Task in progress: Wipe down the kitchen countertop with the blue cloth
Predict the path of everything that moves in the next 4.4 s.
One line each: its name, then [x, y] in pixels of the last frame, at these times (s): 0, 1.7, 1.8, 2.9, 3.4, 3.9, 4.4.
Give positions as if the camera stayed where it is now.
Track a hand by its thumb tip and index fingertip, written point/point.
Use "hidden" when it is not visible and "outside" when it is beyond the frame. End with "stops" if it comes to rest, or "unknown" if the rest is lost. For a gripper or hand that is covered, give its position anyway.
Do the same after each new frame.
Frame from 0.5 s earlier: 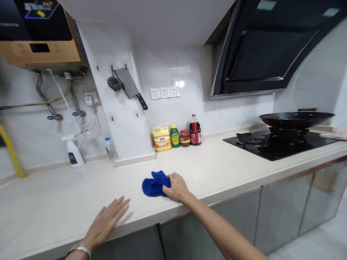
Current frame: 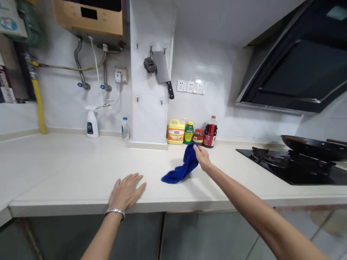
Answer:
blue cloth: [183, 167] [180, 176] [179, 174] [197, 133] [198, 205] [199, 191] [187, 139]
left hand: [144, 185]/[142, 177] [167, 166]/[166, 171] [158, 160]/[157, 164] [182, 109]/[172, 120] [174, 136]/[164, 152] [171, 135]/[164, 147] unknown
right hand: [196, 145]/[192, 148] [177, 159]/[176, 145] [186, 157]/[185, 144] [223, 121]/[211, 118] [220, 155]/[211, 149] [220, 162]/[213, 162] [215, 137]/[207, 135]

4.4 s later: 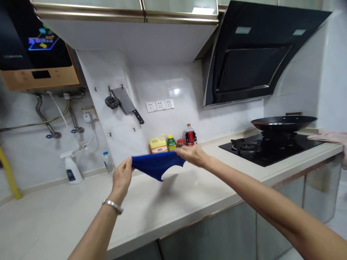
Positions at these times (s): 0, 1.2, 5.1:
blue cloth: [158, 164] [169, 191] [183, 214]
right hand: [182, 154]/[177, 154] [179, 178]/[179, 169] [193, 227]/[180, 205]

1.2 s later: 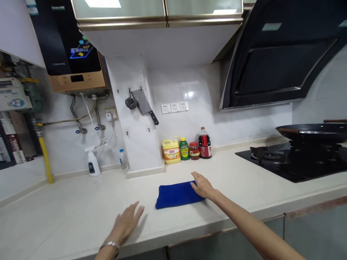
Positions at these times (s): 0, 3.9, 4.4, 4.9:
blue cloth: [179, 194] [194, 222] [148, 237] [103, 250]
right hand: [191, 183]/[190, 173] [204, 239]/[191, 212] [157, 254]/[148, 223] outside/[107, 234]

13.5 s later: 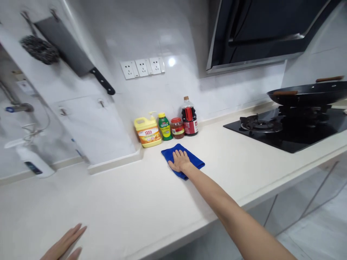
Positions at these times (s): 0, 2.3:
blue cloth: [183, 160] [151, 163]
right hand: [168, 161]/[174, 152] [140, 165]/[146, 157]

